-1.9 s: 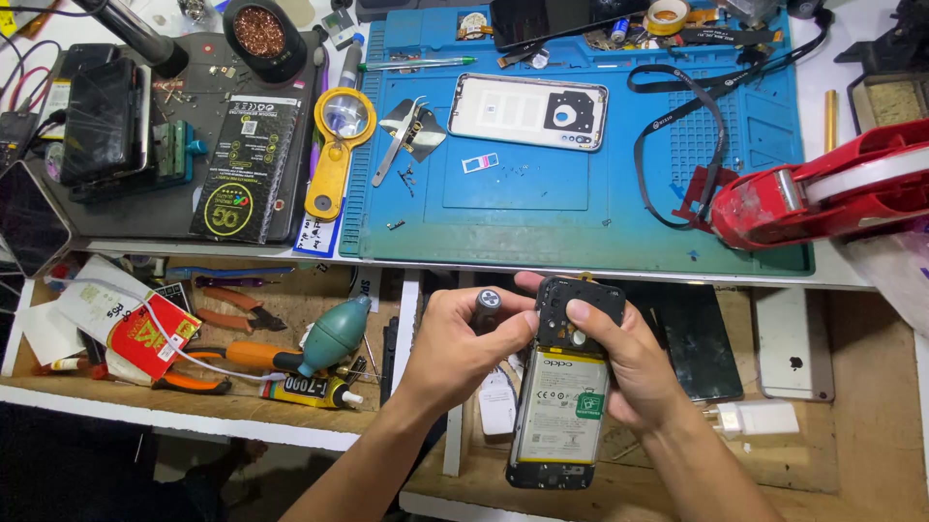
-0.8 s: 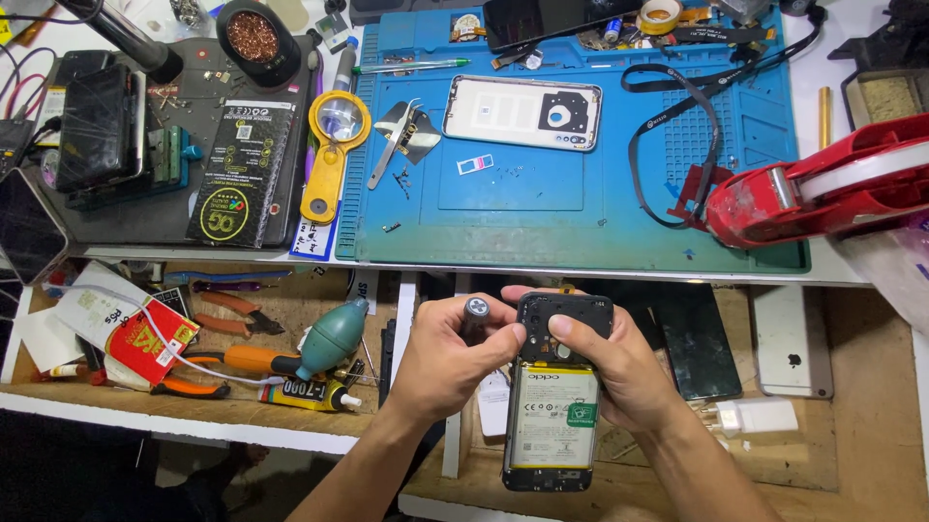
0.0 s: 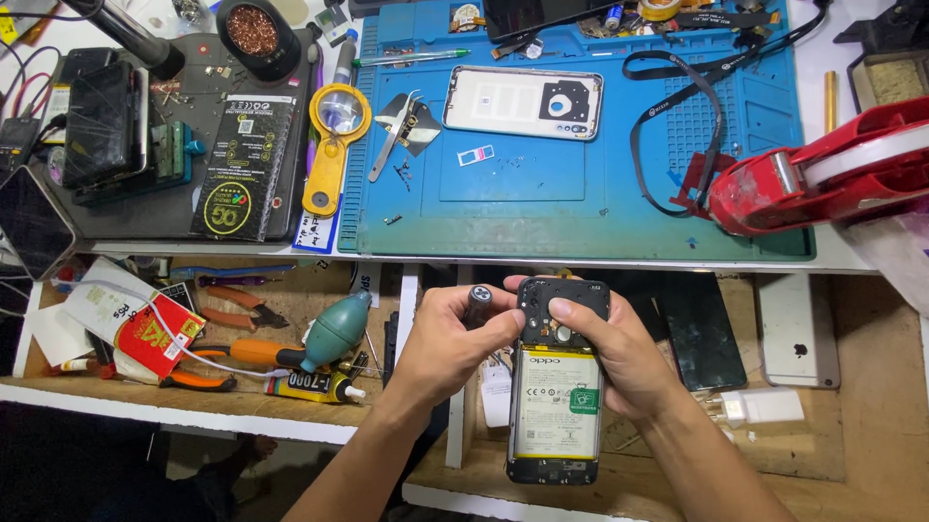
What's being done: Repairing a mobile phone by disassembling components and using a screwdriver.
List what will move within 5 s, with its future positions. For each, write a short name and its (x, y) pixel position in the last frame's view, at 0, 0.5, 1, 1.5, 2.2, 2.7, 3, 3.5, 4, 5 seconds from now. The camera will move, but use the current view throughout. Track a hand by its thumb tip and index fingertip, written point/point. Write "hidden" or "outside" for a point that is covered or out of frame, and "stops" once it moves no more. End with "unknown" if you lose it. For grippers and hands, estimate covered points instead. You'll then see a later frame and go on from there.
opened Oppo phone with exposed battery: (557, 381) (544, 373) (529, 355) (533, 342) (580, 293) (582, 289) (576, 292) (570, 296) (565, 301) (568, 305)
small dark precision screwdriver: (478, 306) (468, 293) (443, 283) (416, 272) (428, 201) (485, 151) (492, 150) (487, 240) (492, 258) (513, 301)
left hand: (524, 318)/(533, 312) (515, 305)/(526, 295) (494, 289)/(498, 281) (445, 262)/(462, 259) (443, 206)/(435, 171) (505, 152)/(489, 138) (511, 150)/(496, 136) (481, 231)/(438, 206) (494, 253)/(457, 232) (542, 310)/(501, 302)
right hand: (541, 298)/(515, 275) (556, 305)/(540, 294) (535, 344)/(521, 280) (539, 330)/(534, 265) (585, 284)/(605, 222) (588, 280)/(591, 294) (583, 285)/(587, 294) (595, 270)/(576, 250) (576, 275)/(567, 271) (581, 274)/(573, 289)

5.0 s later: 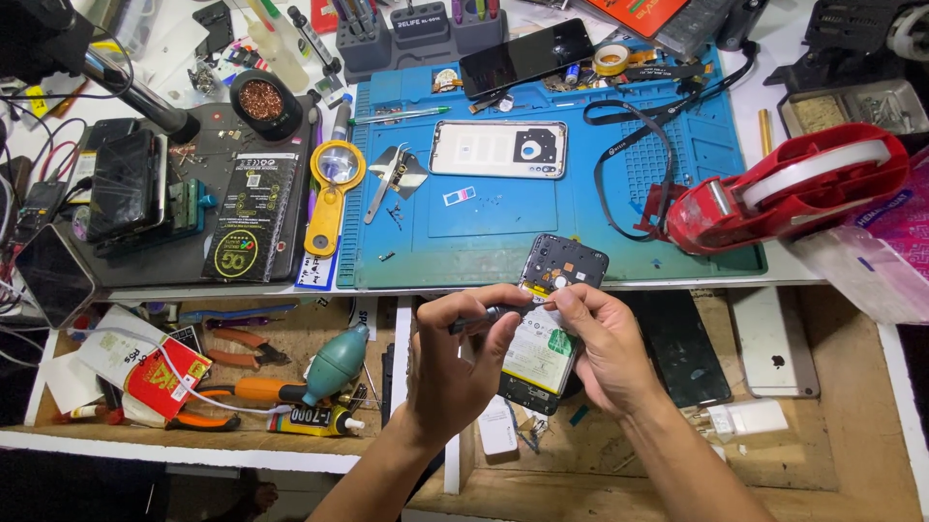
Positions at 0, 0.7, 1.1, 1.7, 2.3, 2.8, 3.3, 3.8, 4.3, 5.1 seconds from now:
opened Oppo phone with exposed battery: (549, 323) (544, 329) (536, 331) (532, 331) (534, 328) stops
small dark precision screwdriver: (489, 315) (475, 315) (452, 309) (458, 307) (501, 268) (507, 258) (517, 268) (504, 263) (506, 266) (512, 261)
left hand: (515, 322)/(479, 315) (502, 320)/(465, 313) (484, 314)/(447, 303) (489, 304)/(464, 289) (536, 274)/(517, 230) (527, 254)/(532, 214) (525, 291)/(557, 243) (543, 275)/(517, 224) (527, 273)/(516, 225) (526, 273)/(533, 224)
right hand: (559, 294)/(553, 309) (551, 302)/(548, 313) (556, 305)/(544, 295) (538, 323)/(576, 230) (544, 316)/(585, 230) (543, 314)/(591, 230) stops

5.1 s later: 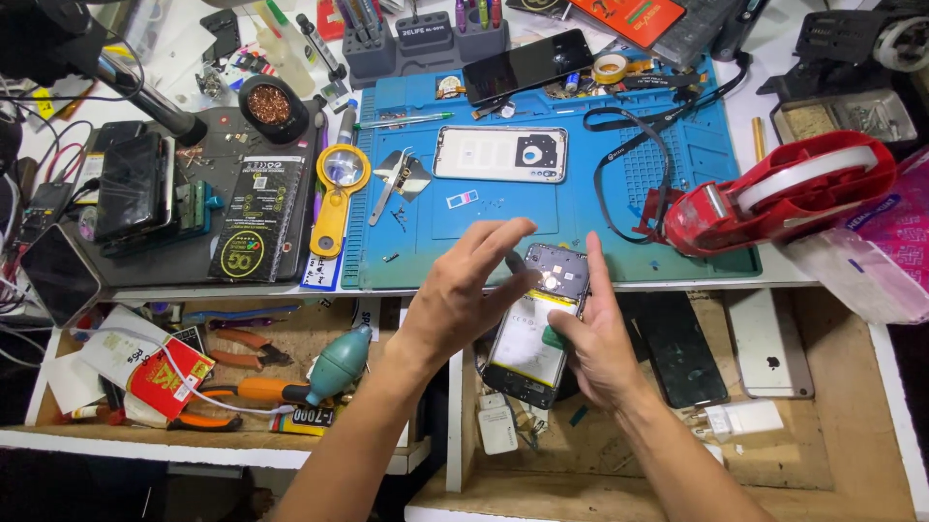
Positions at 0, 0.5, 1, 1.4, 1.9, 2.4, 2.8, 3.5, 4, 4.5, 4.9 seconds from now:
opened Oppo phone with exposed battery: (537, 325) (538, 327) (559, 316) (571, 322) (548, 344) (543, 351) (544, 343) (550, 333) (548, 338) (561, 319) (564, 322)
small dark precision screwdriver: (514, 261) (498, 260) (436, 195) (438, 215) (465, 268) (465, 292) (464, 277) (474, 272) (473, 274) (427, 211) (439, 179)
left hand: (527, 273)/(535, 225) (515, 262)/(520, 215) (438, 199)/(419, 157) (432, 217)/(398, 166) (483, 277)/(491, 263) (504, 294)/(504, 301) (500, 278)/(508, 272) (510, 281)/(512, 272) (512, 279)/(508, 287) (440, 210)/(437, 188) (439, 166)/(433, 156)
right hand: (546, 313)/(595, 234) (547, 316)/(597, 232) (571, 304)/(571, 264) (580, 303)/(624, 214) (558, 323)/(611, 222) (551, 330)/(600, 233) (546, 323)/(576, 237) (553, 320)/(606, 228) (553, 320)/(605, 229) (572, 299)/(606, 228) (567, 302)/(577, 246)

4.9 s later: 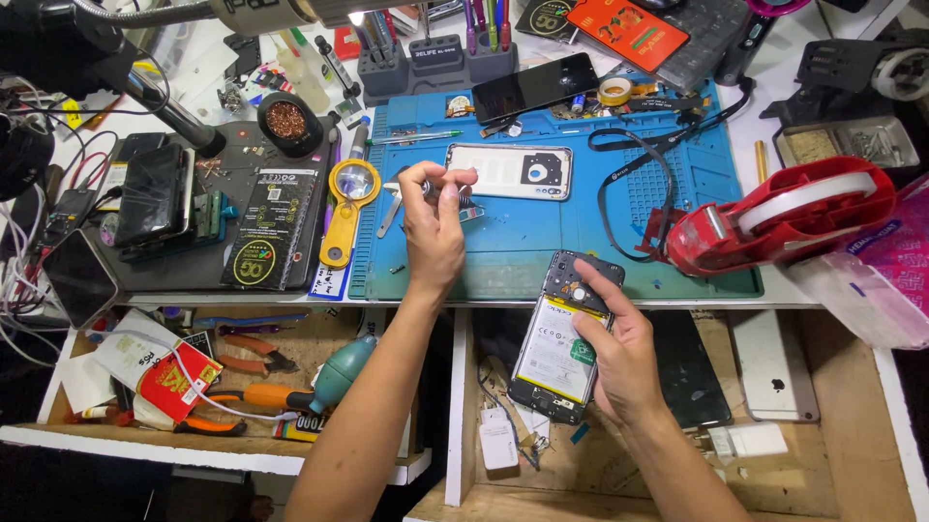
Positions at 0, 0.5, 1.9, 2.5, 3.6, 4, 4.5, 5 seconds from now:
opened Oppo phone with exposed battery: (566, 338) (564, 339) (549, 352) (551, 352) (541, 354) (539, 355) (546, 355) (547, 354)
small dark precision screwdriver: (447, 196) (452, 204) (486, 316) (493, 316) (470, 291) (469, 290) (500, 254) (519, 250)
left hand: (448, 183)/(443, 173) (449, 189)/(447, 186) (475, 311)/(462, 307) (484, 313)/(468, 309) (493, 289)/(474, 273) (489, 289)/(473, 272) (528, 253)/(513, 208) (525, 260)/(561, 217)
right hand: (569, 319)/(580, 264) (565, 322)/(567, 276) (560, 313)/(546, 328) (555, 318)/(546, 333) (544, 351)/(528, 337) (543, 350)/(527, 336) (546, 342)/(573, 260) (550, 333)/(590, 253)

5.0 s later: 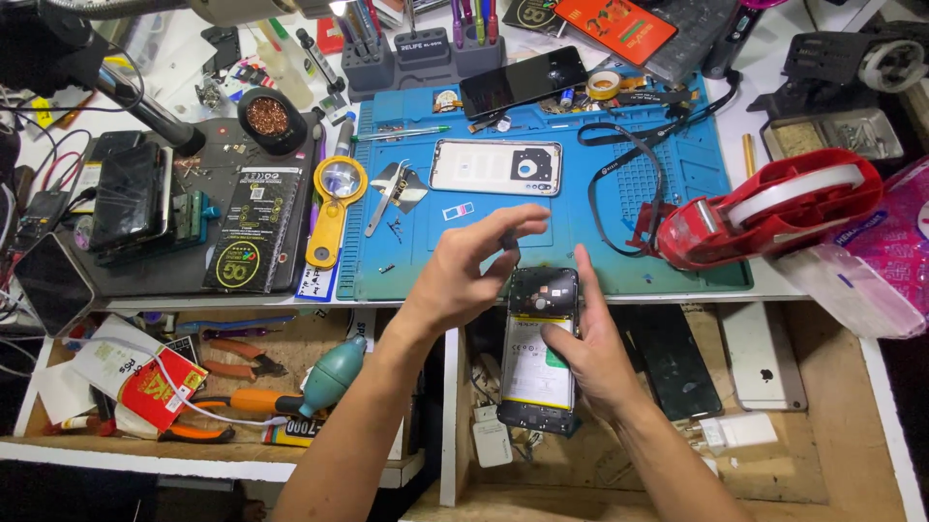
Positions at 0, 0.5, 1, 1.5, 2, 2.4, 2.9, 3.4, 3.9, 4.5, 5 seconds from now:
opened Oppo phone with exposed battery: (540, 351) (539, 350) (539, 348) (538, 351) (537, 351) (541, 351) (541, 347) (558, 329) (561, 326) (558, 326) (552, 329)
small dark precision screwdriver: (509, 246) (498, 235) (507, 243) (503, 240) (501, 241) (498, 243) (484, 226) (452, 212) (456, 213) (470, 216) (494, 277)
left hand: (516, 256)/(552, 212) (535, 235)/(510, 182) (505, 259)/(539, 213) (532, 247)/(519, 188) (505, 254)/(524, 210) (511, 233)/(506, 185) (492, 230)/(482, 179) (455, 213)/(444, 170) (460, 215)/(456, 177) (475, 215)/(471, 175) (486, 282)/(471, 227)
right hand: (542, 330)/(581, 248) (541, 335)/(583, 252) (540, 334)/(582, 252) (538, 335)/(582, 253) (538, 335)/(580, 254) (543, 332)/(585, 251) (545, 333)/(586, 252) (564, 318)/(558, 295) (569, 315)/(571, 312) (577, 312)/(571, 305) (573, 296)/(556, 290)

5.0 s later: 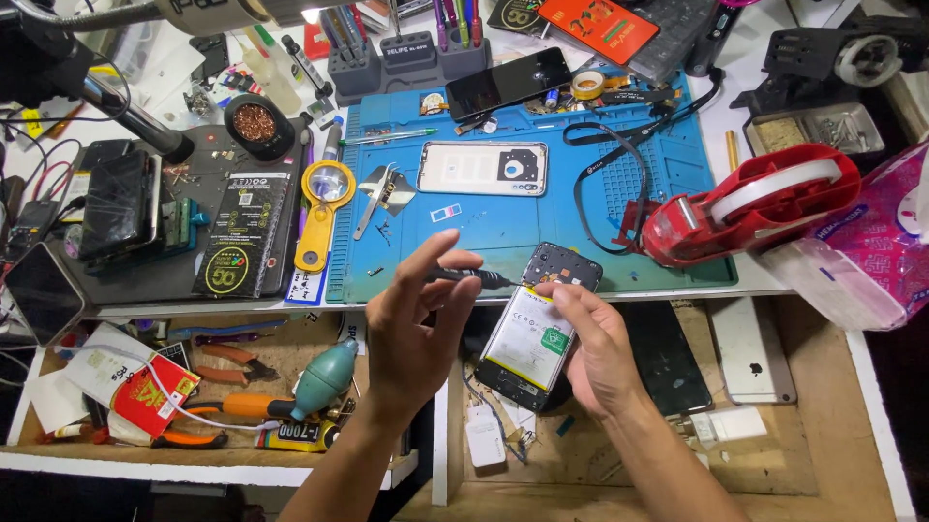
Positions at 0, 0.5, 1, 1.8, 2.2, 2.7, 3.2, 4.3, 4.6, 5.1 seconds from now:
opened Oppo phone with exposed battery: (540, 328) (540, 330) (541, 329) (535, 327) (527, 333) (525, 338) stops
small dark precision screwdriver: (476, 277) (499, 298) (509, 311) (497, 314) (525, 315) (528, 322) (553, 291) (556, 292) (547, 288) (544, 292)
left hand: (468, 282)/(451, 228) (502, 307)/(496, 261) (515, 328)/(501, 287) (495, 327)/(489, 295) (526, 328)/(526, 295) (521, 330)/(549, 302) (579, 309)/(586, 249) (569, 283)/(594, 240) (565, 278)/(580, 235) (565, 284)/(575, 248)
right hand: (560, 295)/(544, 289) (558, 293)/(549, 310) (560, 294)/(552, 315) (542, 327)/(583, 234) (535, 327)/(591, 241) (530, 336)/(580, 246) (535, 324)/(589, 250) (531, 325)/(588, 245) (535, 328)/(586, 246) (536, 333)/(584, 243)

